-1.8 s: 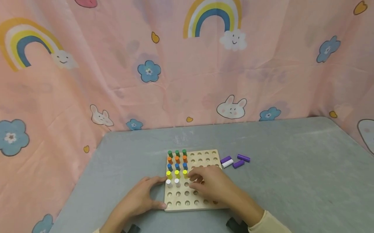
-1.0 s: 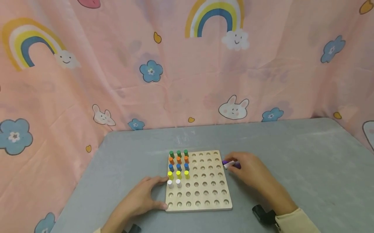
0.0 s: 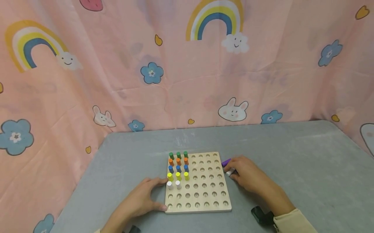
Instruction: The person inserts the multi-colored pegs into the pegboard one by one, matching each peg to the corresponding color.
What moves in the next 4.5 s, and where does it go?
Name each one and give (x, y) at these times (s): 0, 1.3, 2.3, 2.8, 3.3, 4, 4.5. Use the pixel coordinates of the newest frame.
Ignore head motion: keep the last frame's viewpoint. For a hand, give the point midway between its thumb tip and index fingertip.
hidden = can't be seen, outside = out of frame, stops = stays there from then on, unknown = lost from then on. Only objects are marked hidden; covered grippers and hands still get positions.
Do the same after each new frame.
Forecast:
white peg: (230, 172) (229, 170) (220, 167) (195, 175) (186, 182) stops
right hand: (232, 174) (231, 169) (223, 167) (199, 175) (190, 183) (199, 182) (230, 175)

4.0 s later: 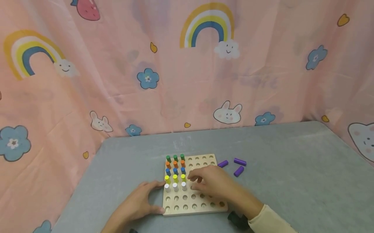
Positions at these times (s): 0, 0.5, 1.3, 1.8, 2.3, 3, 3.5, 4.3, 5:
purple peg: (239, 172) (239, 172) (238, 174) (234, 172) (222, 170) (189, 184) (170, 192) (167, 195) (167, 196)
right hand: (195, 183) (225, 176) (240, 175) (235, 174) (224, 170) (193, 185) (174, 193) (170, 194) (196, 181)

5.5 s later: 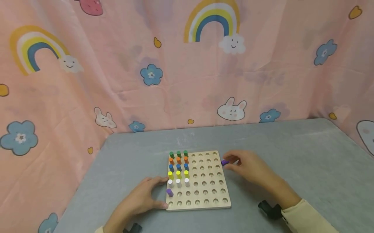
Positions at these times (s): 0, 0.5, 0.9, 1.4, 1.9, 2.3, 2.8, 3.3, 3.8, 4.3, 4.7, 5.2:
purple peg: (243, 158) (243, 158) (242, 160) (240, 157) (239, 156) (225, 163) (203, 176) (188, 184) (179, 188) (179, 191) stops
right hand: (228, 162) (242, 157) (244, 161) (242, 157) (240, 157) (228, 162) (205, 176) (191, 186) (182, 190) (183, 191) (203, 173) (227, 159)

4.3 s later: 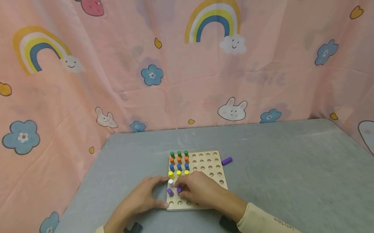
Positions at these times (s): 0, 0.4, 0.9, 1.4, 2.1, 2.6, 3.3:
purple peg: (227, 161) (227, 161) (226, 160) (227, 163) (226, 159) (228, 157) (204, 178)
right hand: (183, 191) (203, 173) (227, 159) (228, 164) (230, 160) (231, 157) (208, 177)

